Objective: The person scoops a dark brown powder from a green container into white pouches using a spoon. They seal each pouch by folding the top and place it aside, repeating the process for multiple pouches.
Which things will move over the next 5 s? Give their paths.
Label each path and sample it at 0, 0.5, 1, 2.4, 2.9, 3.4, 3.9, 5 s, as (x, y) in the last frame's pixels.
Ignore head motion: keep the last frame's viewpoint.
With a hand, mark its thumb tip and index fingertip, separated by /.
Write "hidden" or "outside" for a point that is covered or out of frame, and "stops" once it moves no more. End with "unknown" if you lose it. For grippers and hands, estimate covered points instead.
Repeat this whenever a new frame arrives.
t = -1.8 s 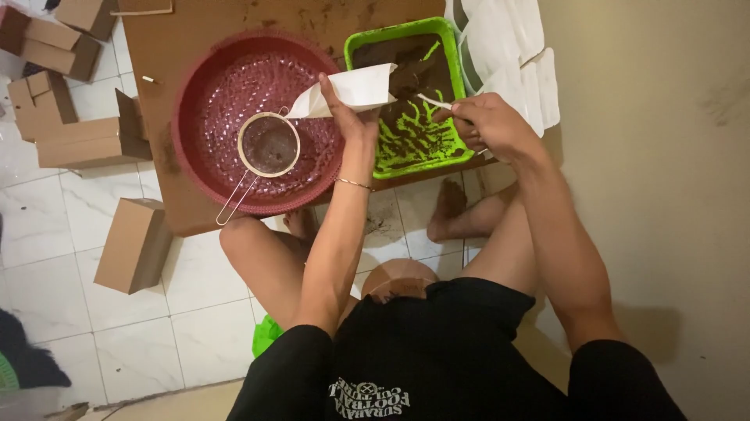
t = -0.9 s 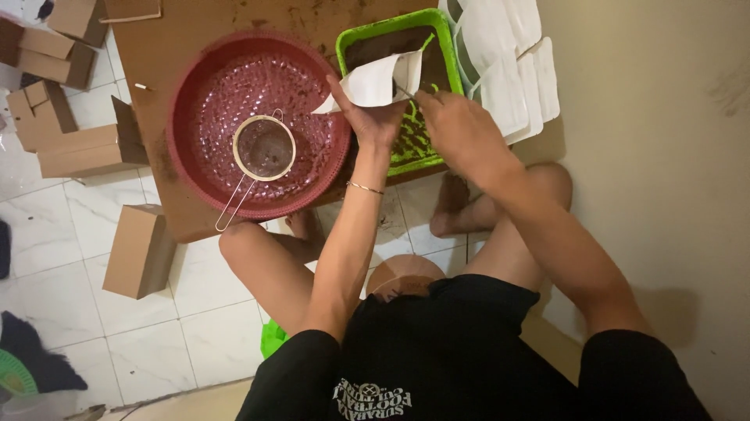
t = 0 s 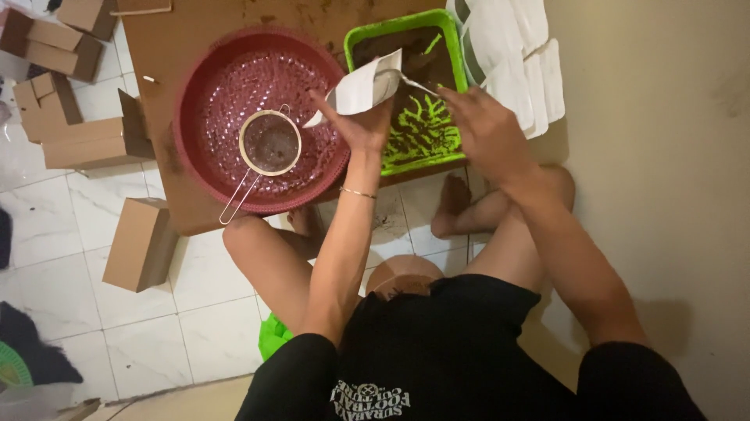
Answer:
metal spoon: (420, 87) (449, 62) (444, 51) (430, 59) (426, 73) (424, 76) (411, 75) (451, 60)
white pouch with clear window: (361, 89) (329, 103) (326, 110) (334, 90) (341, 85) (352, 82) (364, 80) (322, 98)
left hand: (313, 95)/(361, 63) (286, 109)/(323, 78) (285, 112)/(321, 84) (296, 91)/(329, 75) (306, 84)/(335, 70) (320, 78)/(347, 62) (316, 81)/(368, 52) (279, 110)/(318, 75)
right hand: (453, 112)/(441, 92) (468, 88)/(460, 64) (449, 66)/(446, 82) (457, 60)/(441, 60) (457, 70)/(441, 75) (453, 72)/(434, 82) (454, 82)/(426, 73) (467, 74)/(458, 72)

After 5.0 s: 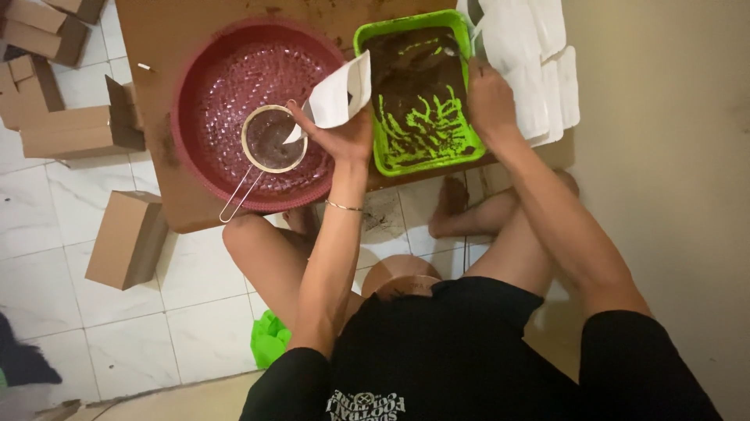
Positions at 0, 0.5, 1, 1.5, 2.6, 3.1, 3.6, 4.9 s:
metal spoon: (465, 63) (449, 88) (409, 90) (418, 83) (455, 89) (464, 87) (461, 79) (475, 87)
white pouch with clear window: (335, 97) (339, 109) (332, 109) (335, 104) (357, 87) (371, 84) (408, 72) (413, 83)
left hand: (292, 108)/(332, 73) (293, 112)/(331, 83) (286, 113)/(326, 83) (290, 109)/(328, 80) (321, 85)/(350, 69) (334, 81)/(372, 59) (366, 62)/(410, 46) (371, 68)/(416, 62)
right hand: (481, 78)/(471, 76) (452, 109)/(451, 106) (413, 101)/(410, 98) (432, 88)/(428, 86) (478, 89)/(462, 92) (486, 85)/(469, 88) (485, 101)/(464, 82) (481, 106)/(476, 94)

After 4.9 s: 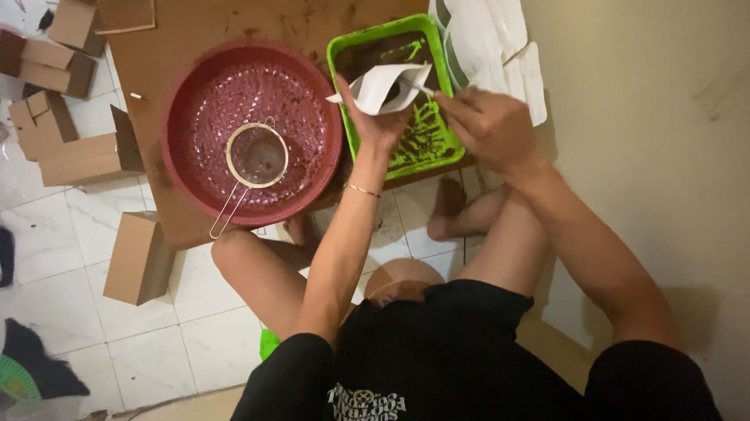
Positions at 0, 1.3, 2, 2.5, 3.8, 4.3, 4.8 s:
metal spoon: (427, 91) (414, 181) stops
white pouch with clear window: (383, 89) (378, 190) (384, 195) (379, 163) (387, 219) (388, 237) (384, 241)
left hand: (339, 78)/(386, 68) (339, 169)/(402, 168) (349, 238)/(310, 196) (371, 214)/(356, 198) (343, 211)/(361, 218) (344, 211)/(370, 229) (328, 219)/(363, 235)
right hand: (445, 107)/(437, 96) (414, 196)/(413, 171) (427, 170)/(423, 174) (362, 238)/(410, 149) (432, 188)/(430, 179) (417, 190)/(417, 189) (413, 192)/(412, 192)

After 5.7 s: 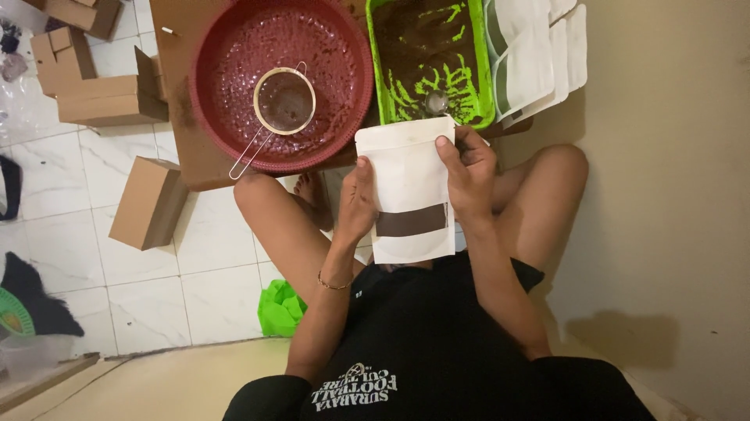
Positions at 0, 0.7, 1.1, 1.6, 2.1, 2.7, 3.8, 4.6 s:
left hand: (357, 161)/(388, 184) (360, 160)/(389, 186) (363, 154)/(398, 185) (368, 150)/(403, 181) (372, 153)/(399, 184) (413, 157)/(397, 157) (408, 157)/(398, 158) (403, 154)/(396, 144)
right hand: (439, 137)/(440, 140) (434, 136)/(437, 141) (431, 140)/(436, 146) (426, 141)/(432, 148) (421, 141)/(428, 152) (413, 155)/(420, 174) (426, 149)/(421, 155) (429, 144)/(427, 153)

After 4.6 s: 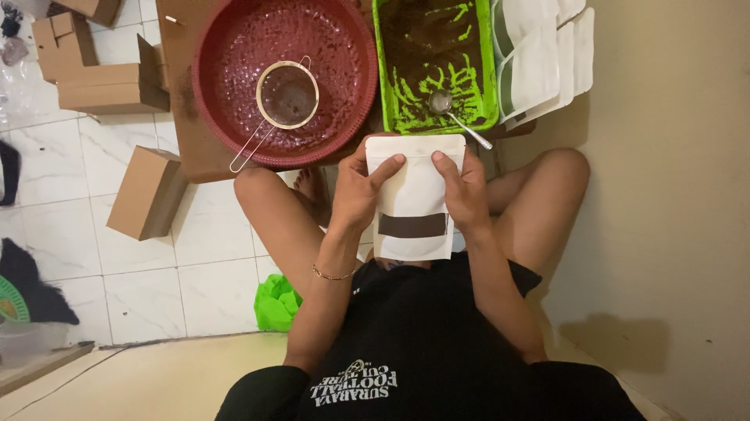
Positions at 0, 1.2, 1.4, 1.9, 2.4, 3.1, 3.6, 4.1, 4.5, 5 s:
white pouch with clear window: (414, 196) (417, 196) (417, 194) (416, 195) (418, 193) (422, 185) (419, 182) (411, 187) (392, 164) (414, 178)
left hand: (406, 154)/(400, 143) (393, 159)/(392, 153) (391, 156)/(391, 148) (389, 155)/(388, 154) (382, 152)/(386, 150) (385, 177)/(397, 202) (374, 171)/(386, 200) (376, 180)/(388, 196) (367, 168)/(380, 151) (402, 179)/(394, 135)
right hand: (433, 145)/(431, 154) (440, 142)/(436, 148) (440, 143)/(437, 149) (439, 142)/(437, 149) (443, 141)/(439, 149) (492, 134)/(472, 142) (468, 137)/(460, 152) (452, 149)/(449, 159) (389, 198)/(431, 122) (398, 181)/(387, 173)

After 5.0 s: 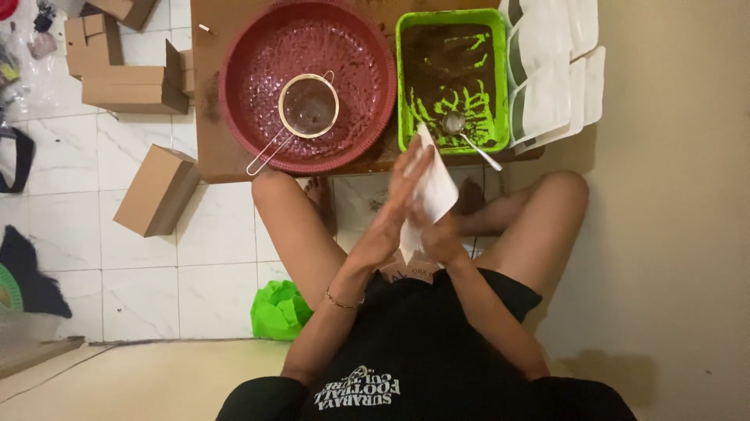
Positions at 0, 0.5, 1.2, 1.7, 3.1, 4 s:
white pouch with clear window: (429, 189) (406, 209) (411, 222) (418, 219) (424, 208) (425, 203)
left hand: (419, 188)/(413, 146) (375, 180)/(386, 168) (370, 169)/(385, 198) (381, 164)/(393, 195) (439, 186)/(427, 175) (430, 172)/(422, 170)
right hand: (412, 192)/(402, 183) (448, 182)/(422, 195) (453, 172)/(442, 183) (453, 168)/(447, 171) (442, 172)/(437, 186) (454, 162)/(441, 167)

